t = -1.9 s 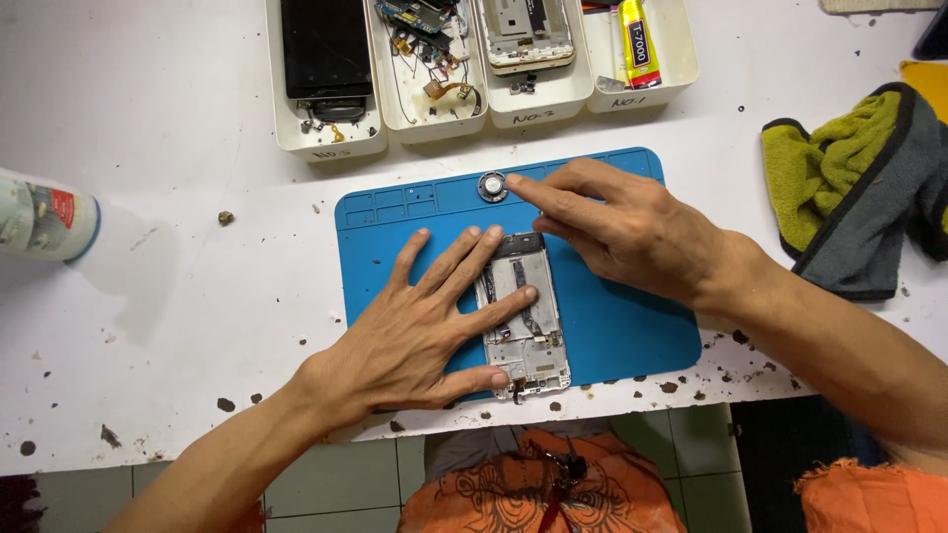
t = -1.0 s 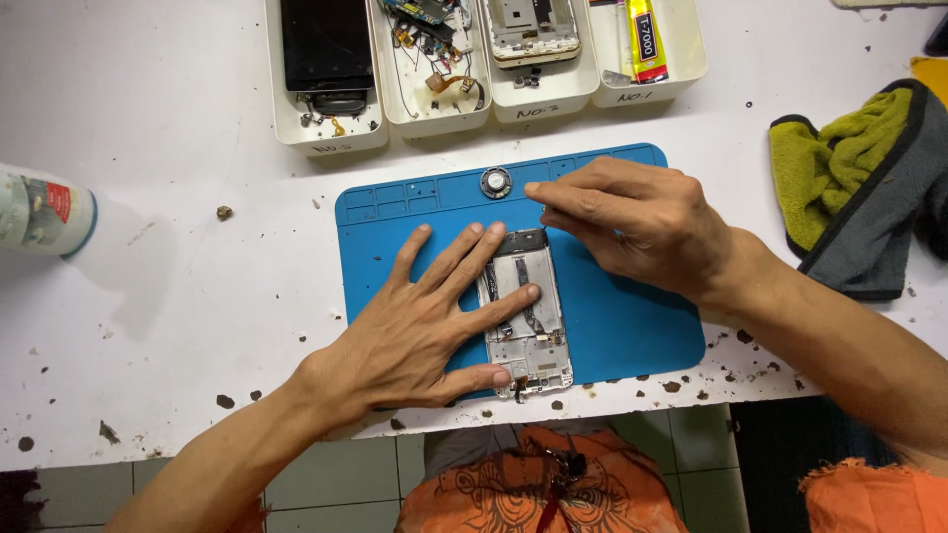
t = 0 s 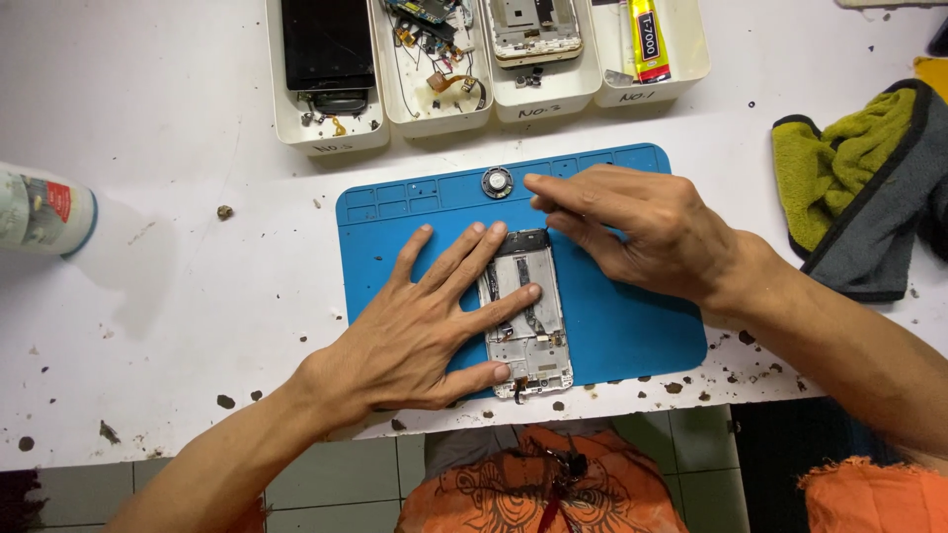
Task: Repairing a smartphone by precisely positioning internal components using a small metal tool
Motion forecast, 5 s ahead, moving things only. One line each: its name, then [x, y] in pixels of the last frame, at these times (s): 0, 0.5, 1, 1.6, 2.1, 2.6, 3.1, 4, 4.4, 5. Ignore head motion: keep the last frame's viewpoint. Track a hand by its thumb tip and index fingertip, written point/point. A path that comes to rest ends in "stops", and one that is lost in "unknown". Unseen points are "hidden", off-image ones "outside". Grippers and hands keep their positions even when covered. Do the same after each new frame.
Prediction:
right hand: [553, 223]/[530, 181] [551, 215]/[533, 182] [550, 220]/[537, 200] [555, 214]/[536, 187] [558, 210]/[537, 184] [556, 210]/[536, 179] [554, 214]/[534, 187] [549, 224]/[530, 189] [550, 229]/[528, 195] [556, 216]/[530, 184]

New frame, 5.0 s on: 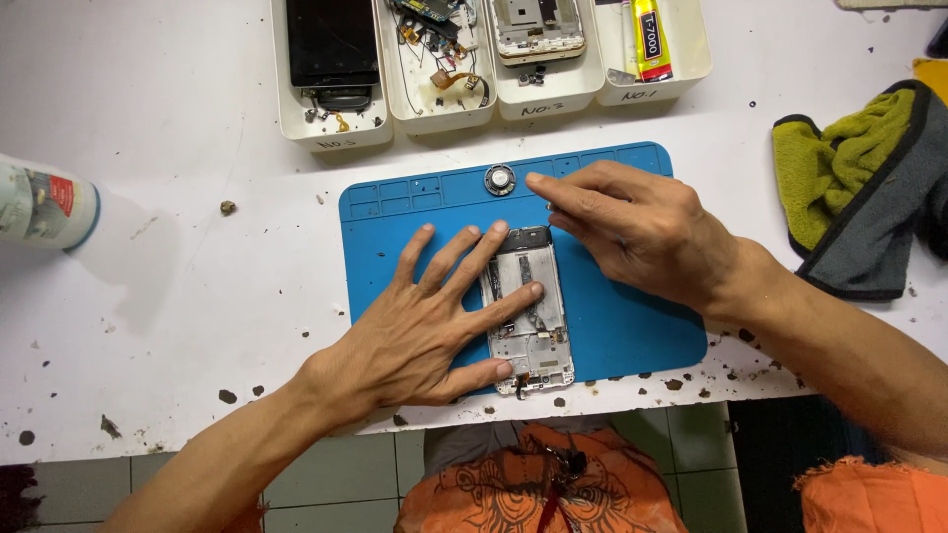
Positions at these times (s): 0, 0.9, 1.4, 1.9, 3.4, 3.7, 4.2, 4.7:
left hand: [514, 369]/[541, 290] [513, 373]/[540, 290] [513, 377]/[548, 312] [511, 372]/[541, 304] [530, 236]/[542, 208] [524, 255]/[525, 237] [493, 261]/[507, 239] [495, 256]/[503, 242]
right hand: [558, 212]/[533, 180] [551, 225]/[534, 176] [552, 225]/[528, 191] [552, 220]/[531, 186] [560, 226]/[540, 179] [554, 216]/[541, 185] [558, 221]/[539, 180] [559, 212]/[542, 163]

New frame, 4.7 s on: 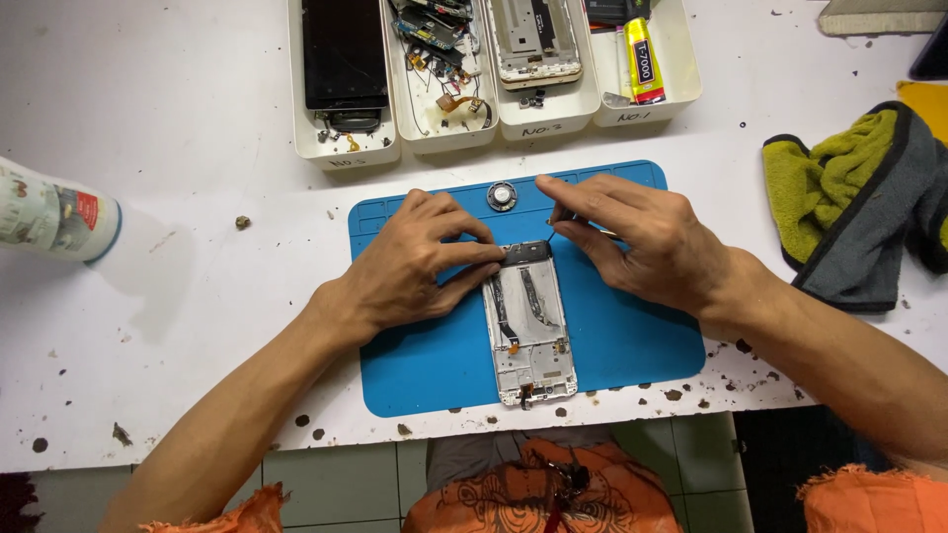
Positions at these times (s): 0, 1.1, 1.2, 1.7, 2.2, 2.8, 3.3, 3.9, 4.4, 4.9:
small precision screwdriver: [557, 222] [552, 222] [552, 222] [559, 222] [554, 223] [554, 221] [552, 220] [461, 207] [465, 215] [547, 186]
left hand: [497, 270]/[506, 256] [499, 269]/[507, 255] [500, 269]/[506, 255] [499, 270]/[507, 255] [501, 270]/[505, 256] [498, 271]/[507, 254] [453, 217]/[459, 189] [388, 206]/[423, 188] [394, 212]/[425, 209] [429, 214]/[473, 200]
right hand: [559, 227]/[542, 180] [556, 230]/[542, 193] [557, 230]/[544, 191] [562, 231]/[543, 191] [556, 227]/[543, 190] [561, 237]/[543, 196] [559, 232]/[549, 206] [480, 221]/[466, 202] [489, 222]/[478, 217] [559, 188]/[556, 181]

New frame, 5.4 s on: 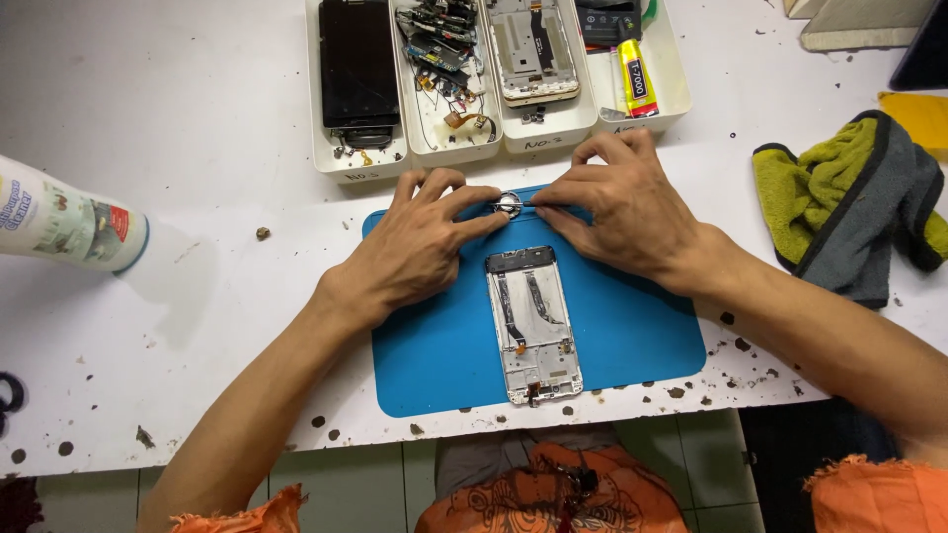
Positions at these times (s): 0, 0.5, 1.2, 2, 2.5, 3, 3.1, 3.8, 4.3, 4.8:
small precision screwdriver: [530, 204] [549, 201] [540, 202] [595, 235] [567, 233] [547, 218] [546, 218] [537, 228] [532, 231] [521, 235]
left hand: [445, 227]/[506, 218] [431, 231]/[505, 218] [434, 230]/[503, 220] [449, 247]/[507, 218] [516, 364]/[533, 301] stops
right hand: [548, 205]/[542, 201] [568, 202]/[567, 199] [554, 199]/[554, 195] [605, 243]/[578, 232] [569, 240]/[556, 207] [537, 225]/[538, 212] [536, 228]/[537, 213] [530, 240]/[525, 230] [528, 231]/[527, 215] [515, 237]/[512, 221]

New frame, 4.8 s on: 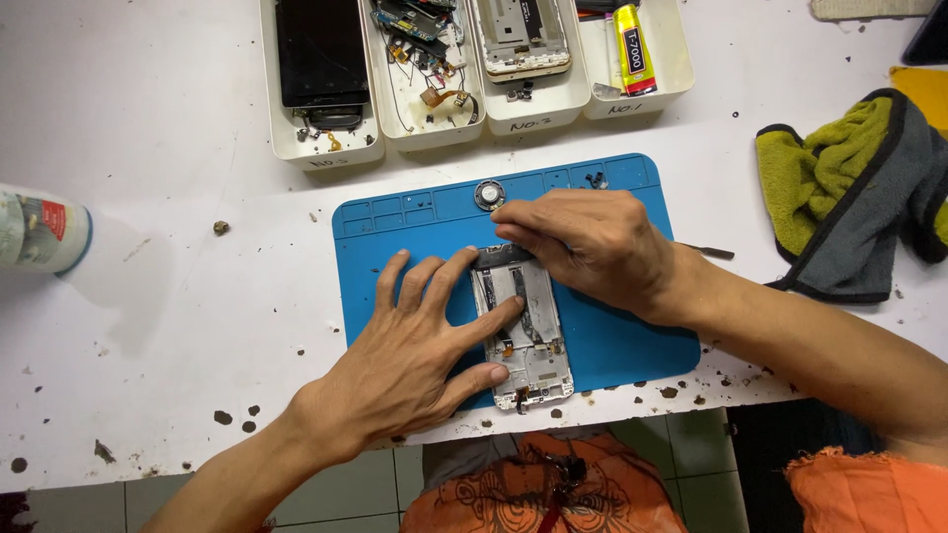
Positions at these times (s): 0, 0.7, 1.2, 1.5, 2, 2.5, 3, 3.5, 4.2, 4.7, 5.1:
left hand: [506, 370]/[515, 305] [504, 372]/[516, 305] [502, 372]/[518, 305] [499, 368]/[512, 308] [508, 392]/[514, 304] [514, 404]/[517, 307] [517, 400]/[517, 306] [517, 401]/[517, 309] [513, 433]/[520, 309] [512, 420]/[522, 307] [506, 418]/[520, 305]
right hand: [501, 232]/[497, 216] [509, 232]/[492, 207] [511, 224]/[496, 185] [511, 236]/[514, 211] [514, 230]/[503, 210] [511, 228]/[512, 211] [518, 226]/[508, 208] [515, 233]/[510, 215] [517, 241]/[506, 220] [525, 235]/[514, 219] [527, 230]/[516, 207]

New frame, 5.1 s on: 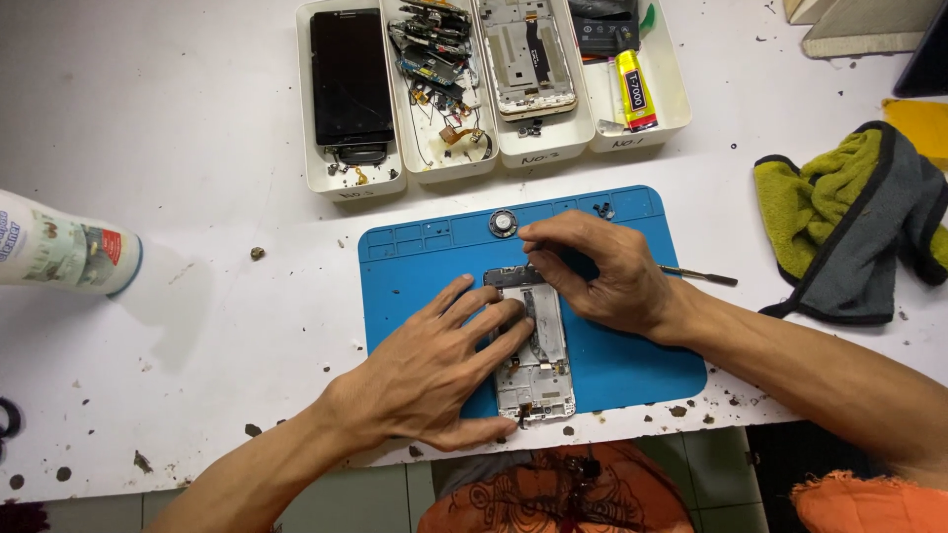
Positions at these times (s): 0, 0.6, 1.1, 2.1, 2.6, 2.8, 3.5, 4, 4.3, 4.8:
left hand: [518, 435]/[530, 327] [518, 420]/[531, 319] stops
right hand: [536, 257]/[525, 236] [524, 264]/[520, 239] [536, 248]/[528, 218] [531, 245]/[526, 229] [530, 250]/[525, 225] [534, 242]/[527, 225] [533, 241]/[526, 225] [533, 243]/[528, 224] [536, 239]/[528, 222] [534, 243]/[530, 216]

